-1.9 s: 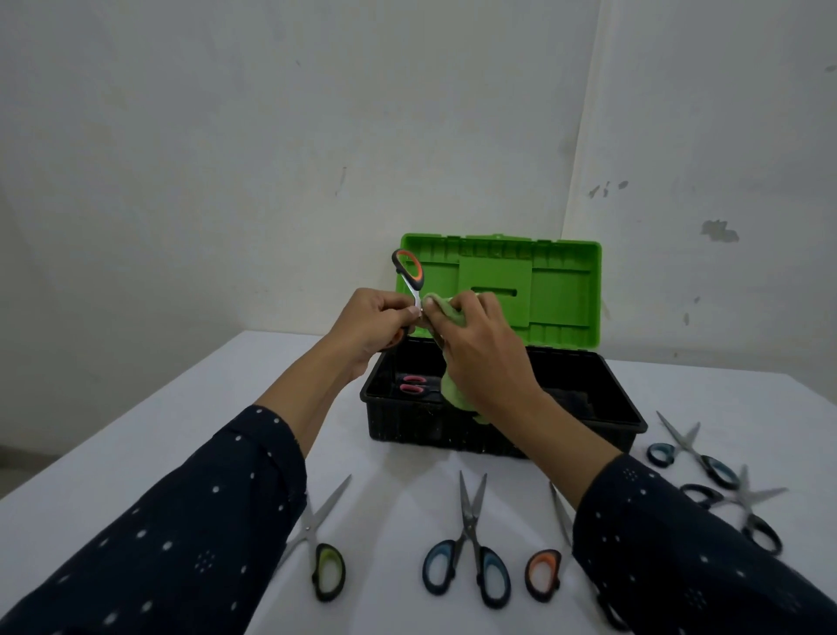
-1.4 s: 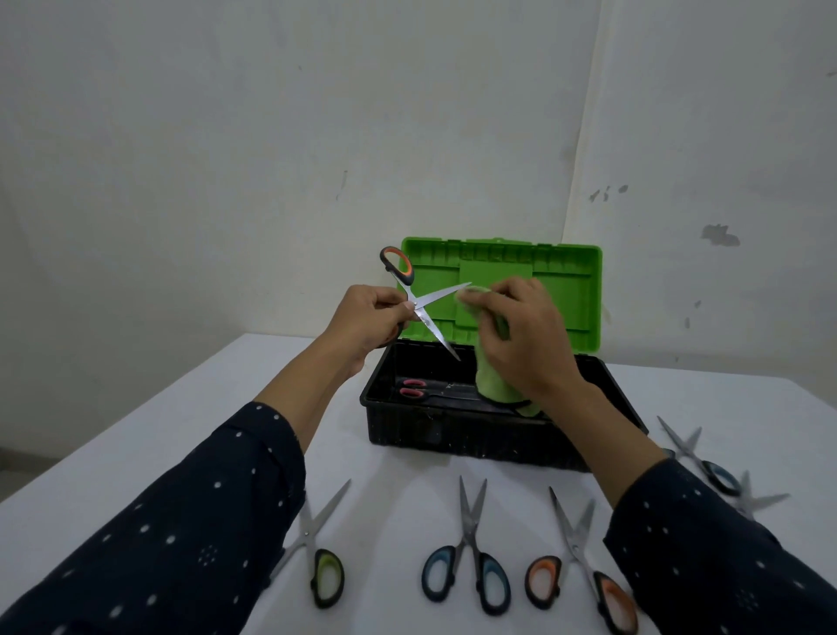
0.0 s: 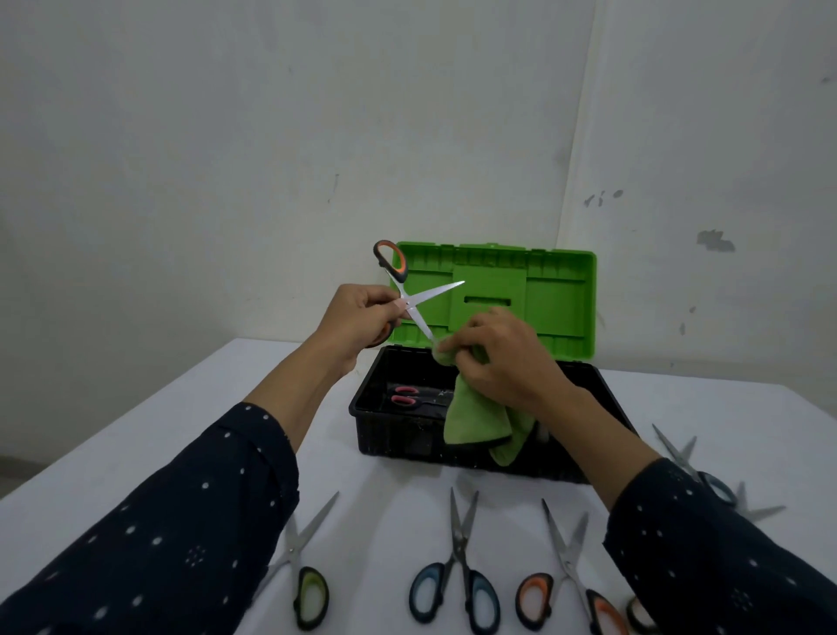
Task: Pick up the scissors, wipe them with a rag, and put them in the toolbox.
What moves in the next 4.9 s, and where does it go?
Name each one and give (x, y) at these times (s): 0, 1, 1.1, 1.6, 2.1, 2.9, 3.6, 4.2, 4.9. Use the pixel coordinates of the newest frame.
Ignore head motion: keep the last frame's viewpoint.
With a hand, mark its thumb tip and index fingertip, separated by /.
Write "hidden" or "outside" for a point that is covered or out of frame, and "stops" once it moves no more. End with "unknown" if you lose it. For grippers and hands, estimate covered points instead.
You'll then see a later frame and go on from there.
orange and black handled scissors: (408, 302) (433, 306) (433, 310) (427, 306) (418, 319) (407, 296) (420, 331) (432, 314) (436, 305)
green rag: (480, 403) (467, 358) (468, 359) (463, 365) (478, 360) (470, 389) (505, 360) (458, 375) (458, 364)
left hand: (398, 306)/(410, 309) (430, 317)/(438, 323) (429, 317)/(438, 323) (423, 322)/(436, 322) (410, 323)/(418, 324) (404, 304)/(373, 269) (413, 331)/(416, 325) (431, 325)/(430, 314) (432, 319)/(433, 310)
right hand: (460, 350)/(440, 353) (444, 318)/(449, 308) (454, 312)/(452, 305) (441, 311)/(437, 300) (459, 315)/(453, 306) (460, 350)/(470, 308) (479, 311)/(482, 298) (441, 327)/(440, 314) (435, 324)/(458, 310)

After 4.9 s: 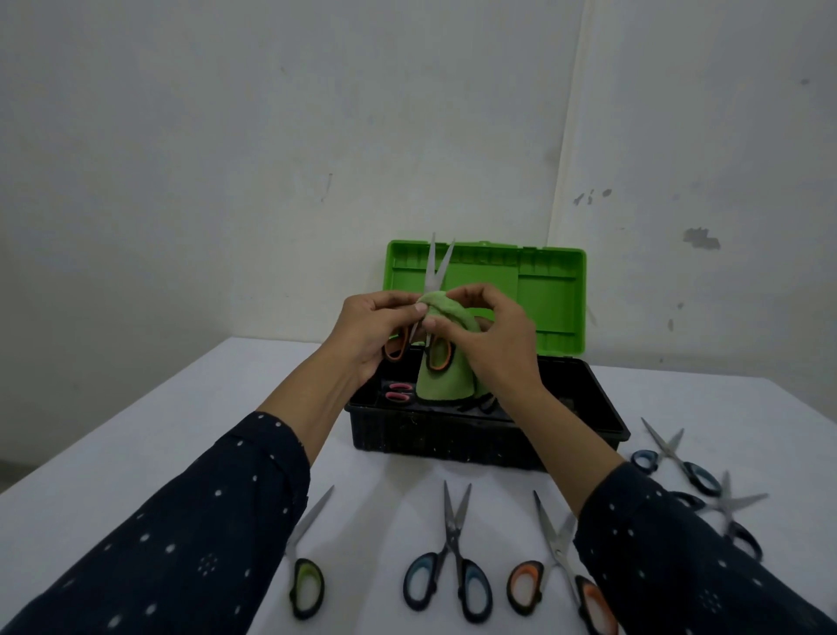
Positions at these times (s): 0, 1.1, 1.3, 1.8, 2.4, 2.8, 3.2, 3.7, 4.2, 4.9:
orange and black handled scissors: (428, 300) (408, 296) (412, 293) (421, 333) (427, 404) (422, 412) (405, 406) stops
green and black handled scissors: (290, 545) (290, 545) (290, 545) (290, 545) (290, 545) (290, 545) (290, 545) (277, 547) (261, 499) (369, 336)
green rag: (450, 357) (457, 371) (459, 375) (507, 419) (480, 501) (474, 502) (438, 462) (363, 496) (361, 474) (420, 349)
left hand: (425, 314)/(425, 305) (406, 300)/(404, 290) (409, 297)/(406, 286) (417, 343)/(423, 333) (414, 408)/(428, 407) (418, 400)/(429, 395) (353, 349)/(358, 345) (270, 569)/(249, 546) (250, 516)/(262, 498) (380, 333)/(371, 343)
right hand: (427, 319)/(450, 305) (448, 336)/(456, 319) (441, 342)/(449, 324) (470, 383)/(467, 367) (463, 475)/(448, 462) (457, 476)/(440, 458) (398, 429)/(376, 409) (341, 466)/(329, 448) (340, 437)/(335, 414) (420, 318)/(406, 299)

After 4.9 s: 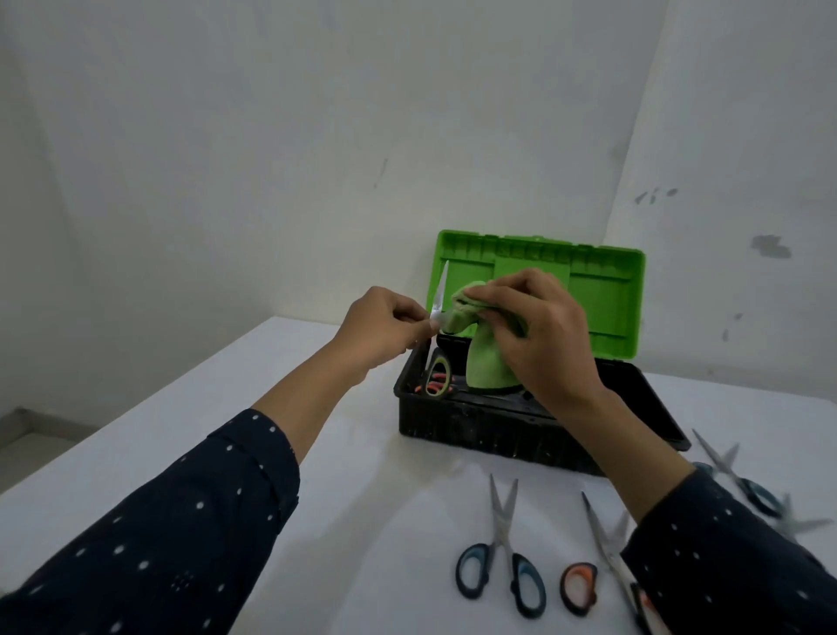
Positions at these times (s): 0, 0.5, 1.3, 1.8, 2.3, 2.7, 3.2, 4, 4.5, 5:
green and black handled scissors: (435, 323) (502, 316) (513, 328) (507, 308) (513, 317) (518, 313) (522, 321) (520, 323) (504, 323) (514, 320)
green rag: (488, 340) (556, 326) (577, 344) (580, 372) (593, 323) (557, 313) (600, 335) (554, 344) (589, 345) (549, 382)
left hand: (445, 322)/(434, 331) (492, 322)/(484, 321) (504, 335)/(499, 330) (500, 307)/(479, 298) (500, 311)/(495, 307) (509, 301)/(505, 299) (509, 312)/(506, 310) (507, 310)/(506, 313) (488, 310)/(488, 313) (502, 314)/(493, 311)
right hand: (490, 309)/(478, 288) (560, 291)/(551, 275) (575, 301)/(571, 283) (562, 331)/(572, 312) (587, 298)/(587, 266) (528, 315)/(536, 307) (574, 296)/(578, 286) (528, 320)/(531, 310) (563, 311)/(566, 304) (530, 356)/(533, 354)

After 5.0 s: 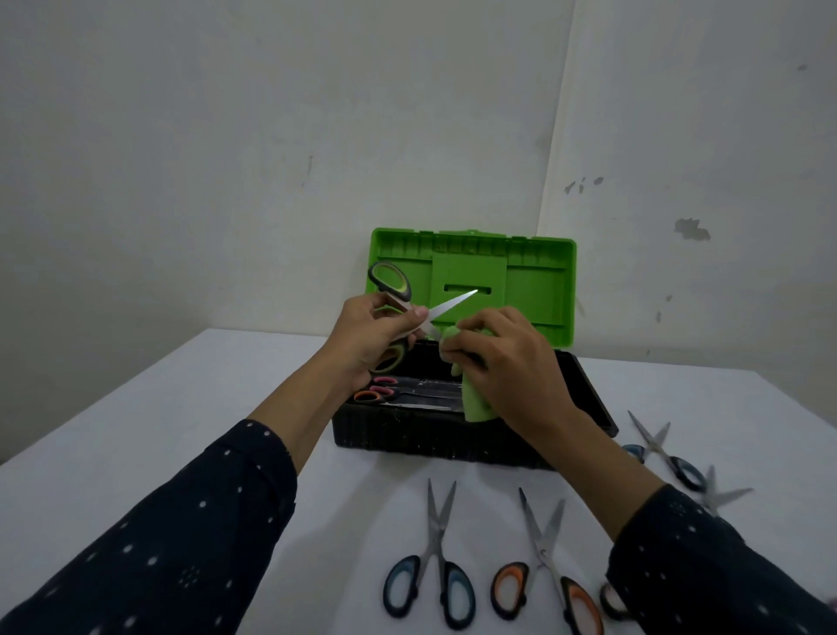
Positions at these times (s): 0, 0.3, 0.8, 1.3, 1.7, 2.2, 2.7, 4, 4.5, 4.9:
green and black handled scissors: (421, 322) (410, 318) (426, 327) (428, 327) (416, 338) (424, 321) (411, 329) (422, 319) (425, 316) (402, 308)
green rag: (473, 381) (507, 368) (482, 391) (507, 383) (516, 369) (487, 347) (508, 342) (464, 355) (463, 376) (497, 410)
left hand: (423, 314)/(413, 311) (413, 310)/(402, 308) (428, 317)/(422, 318) (427, 359)/(439, 299) (424, 338)/(418, 335) (424, 316)/(420, 335) (408, 319)/(413, 335) (414, 308)/(421, 326) (423, 313)/(424, 327) (399, 306)/(401, 319)
right hand: (453, 356)/(456, 353) (484, 336)/(487, 326) (468, 358)/(462, 353) (480, 363)/(474, 353) (492, 335)/(495, 316) (469, 320)/(465, 303) (498, 313)/(492, 296) (470, 326)/(453, 307) (459, 337)/(435, 324) (481, 361)/(451, 368)

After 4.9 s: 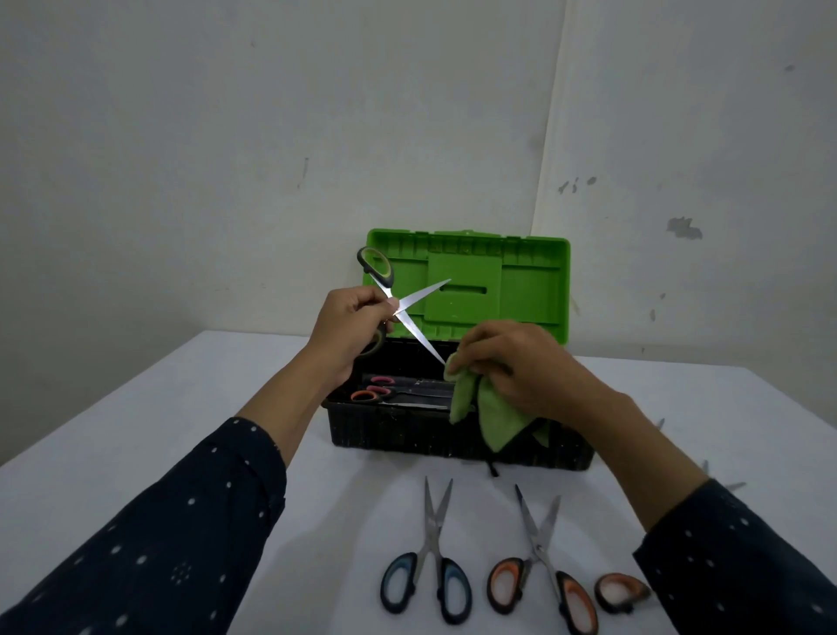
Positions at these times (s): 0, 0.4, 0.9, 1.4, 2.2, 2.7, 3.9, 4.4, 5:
green and black handled scissors: (398, 308) (402, 307) (391, 298) (397, 290) (419, 337) (431, 324) (407, 305) (410, 321) (427, 372)
green rag: (492, 407) (450, 385) (477, 371) (469, 373) (499, 369) (457, 361) (453, 393) (489, 428) (495, 484)
left hand: (394, 305)/(397, 318) (399, 303)/(401, 315) (391, 298)/(372, 282) (395, 293)/(371, 279) (409, 333)/(408, 339) (423, 329)/(423, 333) (403, 306)/(405, 315) (398, 322)/(428, 331) (424, 374)/(442, 374)
right hand: (476, 360)/(446, 366) (441, 346)/(415, 341) (480, 324)/(485, 312) (479, 324)/(487, 321) (473, 334)/(484, 315) (448, 328)/(442, 312) (438, 343)/(441, 327) (453, 379)/(450, 366) (456, 452)/(443, 440)

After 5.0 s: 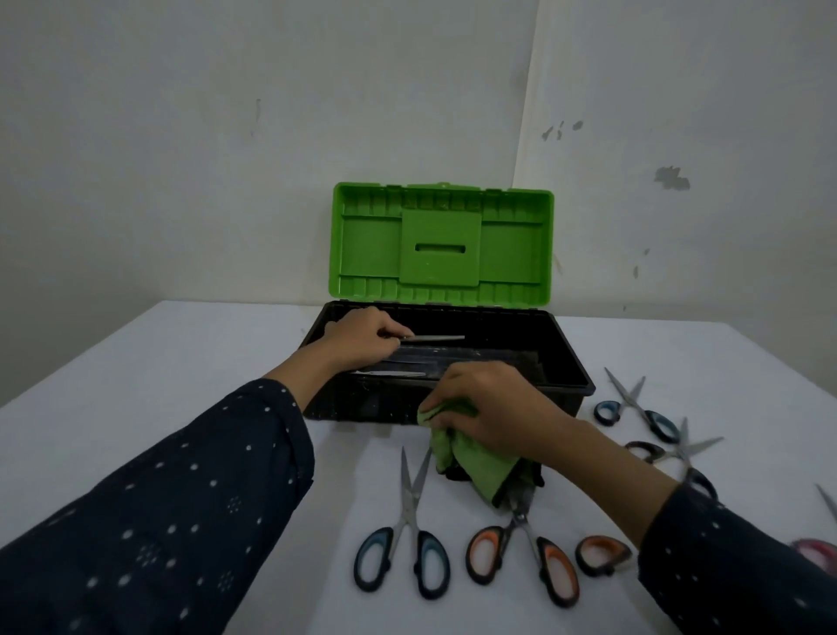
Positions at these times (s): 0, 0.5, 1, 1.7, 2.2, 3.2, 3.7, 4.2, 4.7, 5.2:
green and black handled scissors: (402, 338) (395, 366) (390, 366) (383, 367) stops
blue and black handled scissors: (408, 505) (408, 505) (408, 505) (386, 506) (372, 318) (442, 279) (445, 279) (426, 296) (417, 281) (411, 272)
green rag: (473, 453) (472, 472) (475, 474) (479, 474) (459, 351) (479, 312) (475, 313) (515, 311) (495, 327) (497, 333)
left hand: (398, 340)/(418, 339) (384, 363)/(402, 363) (413, 386)/(410, 380) (371, 510)/(365, 519) (369, 323)/(362, 325) (440, 281)/(438, 279) (443, 282)/(442, 280) (423, 301)/(415, 294) (409, 293)/(395, 274) (399, 277)/(374, 251)
right hand: (432, 421)/(419, 409) (428, 438)/(417, 429) (431, 444)/(416, 429) (443, 434)/(431, 421) (445, 295)/(448, 274) (475, 274)/(470, 259) (466, 270)/(459, 257) (506, 263)/(504, 245) (480, 276)/(493, 255) (481, 282)/(486, 258)

